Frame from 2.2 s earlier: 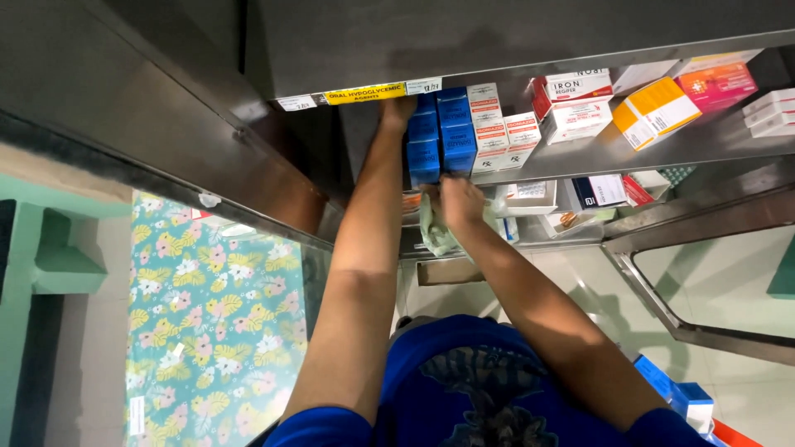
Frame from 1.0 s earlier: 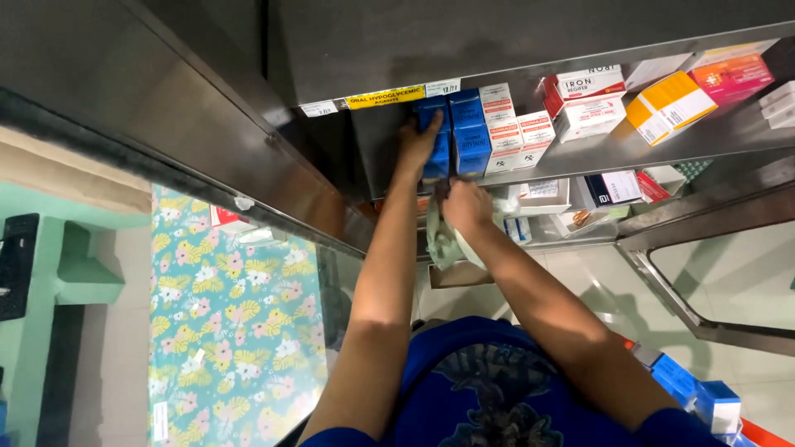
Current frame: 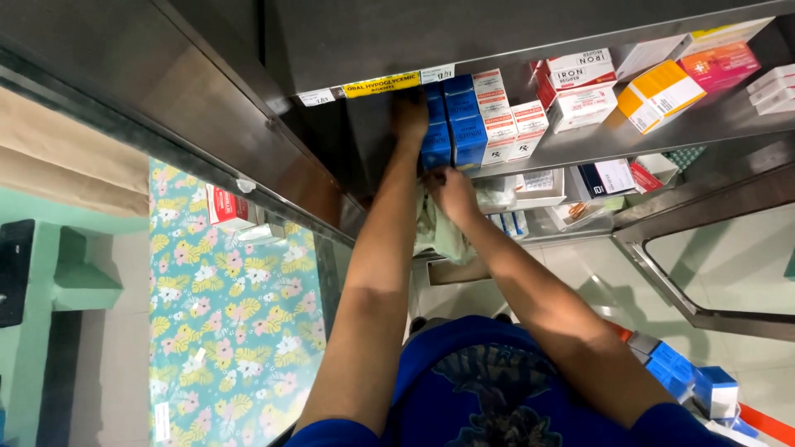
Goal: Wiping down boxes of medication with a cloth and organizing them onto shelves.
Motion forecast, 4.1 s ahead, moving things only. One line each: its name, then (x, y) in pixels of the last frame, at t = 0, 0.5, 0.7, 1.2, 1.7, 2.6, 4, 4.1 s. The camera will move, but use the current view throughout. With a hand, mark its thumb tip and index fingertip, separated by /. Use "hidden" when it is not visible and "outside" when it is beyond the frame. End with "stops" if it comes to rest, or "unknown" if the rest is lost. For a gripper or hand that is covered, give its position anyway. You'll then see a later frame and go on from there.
pale green cloth: (440, 231) (447, 242) (448, 243) (442, 248) (453, 254) (515, 359) (616, 446) outside
stack of blue medicine boxes: (435, 132) (441, 141) (437, 137) (427, 137) (403, 131) (437, 122) (362, 165) (362, 165)
left hand: (429, 88)/(416, 102) (419, 101)/(421, 116) (418, 101)/(420, 118) (405, 104)/(409, 112) (413, 132)/(395, 129) (456, 128)/(428, 128) (634, 431)/(657, 408) outside/(686, 434)
right hand: (425, 173)/(431, 173) (431, 185)/(437, 184) (431, 193)/(436, 193) (429, 199)/(430, 195) (436, 210)/(438, 205) (531, 314)/(525, 311) outside/(682, 445) outside

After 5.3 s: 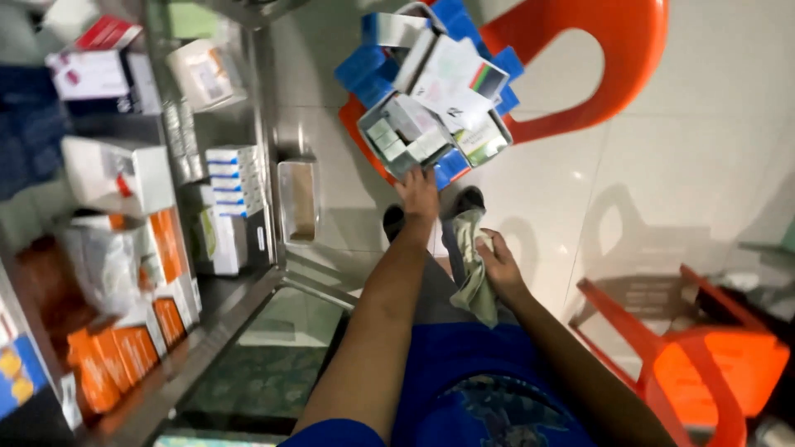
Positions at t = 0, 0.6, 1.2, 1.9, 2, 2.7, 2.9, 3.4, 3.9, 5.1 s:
pale green cloth: (471, 267) (486, 255) outside outside outside outside outside outside outside outside
blue and white Rx medicine box: (448, 166) (433, 172) (419, 168) (471, 180) (454, 195) (453, 186) (455, 168) (453, 183) (443, 190) (448, 195)
left hand: (433, 185)/(429, 168) (438, 222)/(426, 154) (221, 426)/(393, 310) (422, 436)/(521, 337) (409, 414)/(502, 356) outside (400, 354)/(510, 303) outside/(504, 370) outside/(472, 412) outside
right hand: (479, 240)/(478, 232) (497, 249)/(513, 230) outside/(389, 438) outside outside outside outside outside outside outside

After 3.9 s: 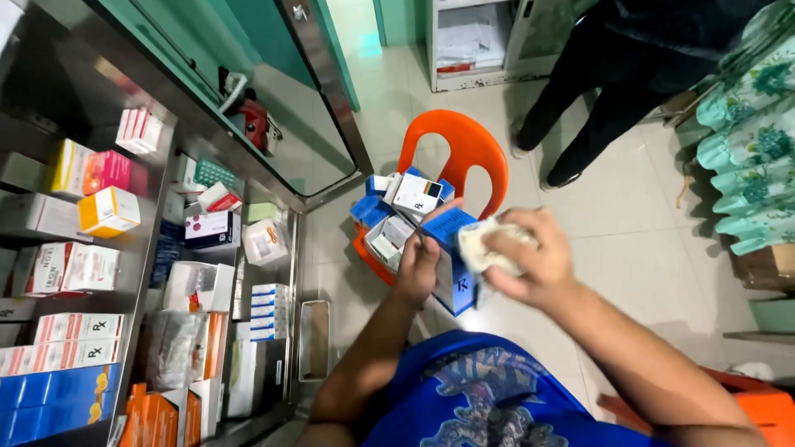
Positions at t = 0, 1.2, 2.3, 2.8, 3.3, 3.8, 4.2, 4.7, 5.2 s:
pale green cloth: (487, 245) (486, 268) (450, 273) (473, 241) (457, 264) (446, 263) (480, 273) (496, 246) (470, 232)
blue and white Rx medicine box: (452, 258) (453, 265) (442, 268) (451, 282) (454, 274) (457, 268) (467, 263) (462, 265) (434, 257)
left hand: (429, 244)/(457, 205) (469, 299)/(431, 218) (405, 232)/(428, 211) (415, 236)/(442, 220) (420, 232)/(447, 215) (425, 229)/(448, 212) (440, 222)/(462, 205) (428, 222)/(458, 205) (397, 219)/(424, 204)
right hand: (482, 287)/(481, 251) (466, 273)/(465, 256) (453, 283)/(449, 266) (468, 270)/(461, 253) (460, 274)/(456, 263) (459, 274)/(460, 264) (476, 276)/(471, 270) (485, 264)/(481, 257) (457, 254)/(461, 259)

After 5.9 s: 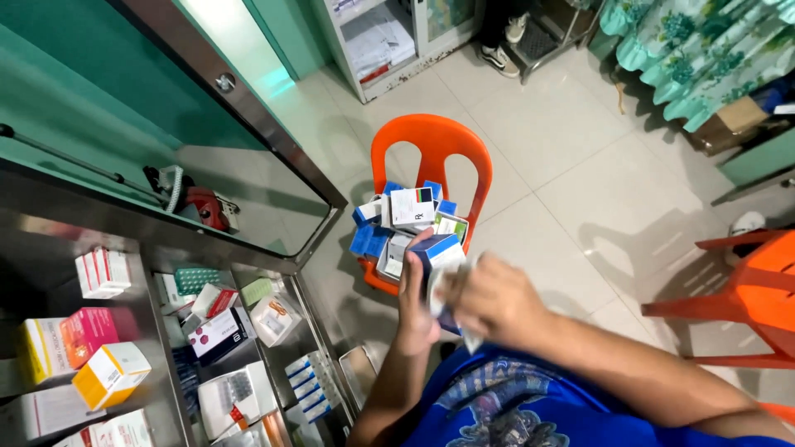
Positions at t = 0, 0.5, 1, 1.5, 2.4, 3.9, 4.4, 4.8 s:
pale green cloth: (447, 292) (471, 251) (539, 287) (681, 247) (609, 263) (484, 332) (555, 326) (602, 300)
blue and white Rx medicine box: (442, 276) (456, 281) (534, 262) (644, 280) (589, 300) (473, 308) (512, 323) (571, 311)
left hand: (406, 252)/(427, 226) (422, 247)/(437, 220) (492, 236)/(509, 212) (610, 239)/(612, 216) (549, 266)/(550, 238) (431, 294)/(451, 257) (457, 301)/(478, 261) (526, 288)/(535, 252)
right hand: (452, 304)/(454, 299) (466, 281)/(465, 275) (544, 294)/(539, 291) (673, 264)/(669, 263) (616, 290)/(603, 270) (494, 354)/(506, 345) (563, 362)/(562, 348) (600, 338)/(605, 329)

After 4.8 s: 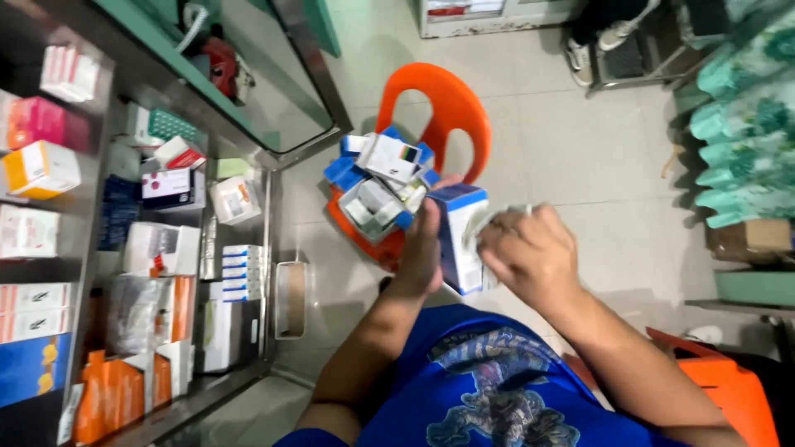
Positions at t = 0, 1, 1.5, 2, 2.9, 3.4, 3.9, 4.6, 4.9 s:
pale green cloth: (487, 228) (592, 237) (488, 230) (414, 171) (359, 151) (365, 172) (350, 175) (312, 182) (335, 161)
blue and white Rx medicine box: (462, 238) (568, 272) (478, 247) (405, 195) (347, 179) (354, 174) (345, 175) (315, 183) (334, 199)
left hand: (423, 200)/(454, 176) (543, 229)/(559, 210) (453, 211)/(473, 190) (380, 158)/(406, 139) (323, 147)/(351, 125) (329, 142)/(357, 123) (313, 147)/(350, 129) (278, 158)/(312, 136) (297, 164)/(334, 143)
right hand: (468, 261)/(482, 258) (588, 244)/(585, 241) (487, 236)/(483, 235) (412, 181)/(416, 175) (356, 160)/(356, 155) (362, 179)/(363, 173) (348, 182)/(352, 177) (310, 197)/(312, 192) (332, 179)/(337, 177)

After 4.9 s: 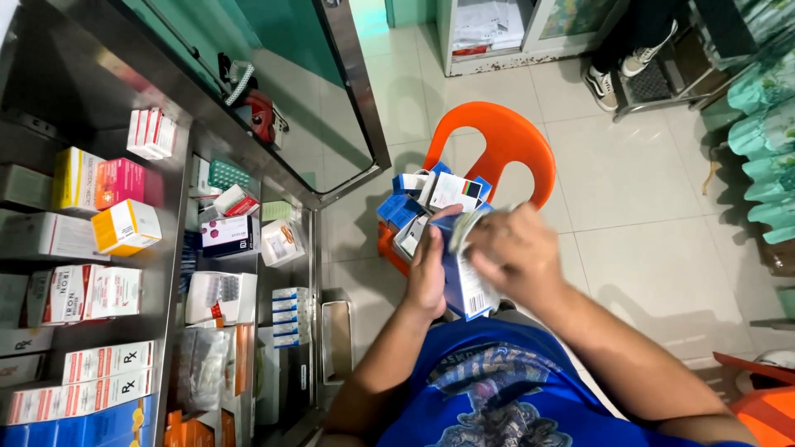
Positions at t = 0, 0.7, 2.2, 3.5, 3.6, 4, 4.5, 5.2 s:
pale green cloth: (470, 228) (524, 266) (622, 316) (445, 333) (417, 350) (413, 331) (401, 339) (387, 290)
blue and white Rx medicine box: (465, 267) (514, 286) (623, 341) (396, 314) (387, 301) (381, 295) (386, 289) (389, 296)
left hand: (432, 230)/(461, 209) (483, 241)/(508, 220) (580, 298)/(593, 272) (370, 323)/(377, 254) (363, 315)/(374, 259) (346, 279)/(358, 253) (348, 270)/(368, 248) (394, 284)/(377, 243)
right hand: (467, 248)/(468, 245) (519, 290)/(519, 280) (624, 336)/(623, 325) (444, 345)/(438, 324) (422, 352)/(421, 337) (408, 351)/(419, 344) (398, 364)/(417, 361) (394, 318)/(399, 301)

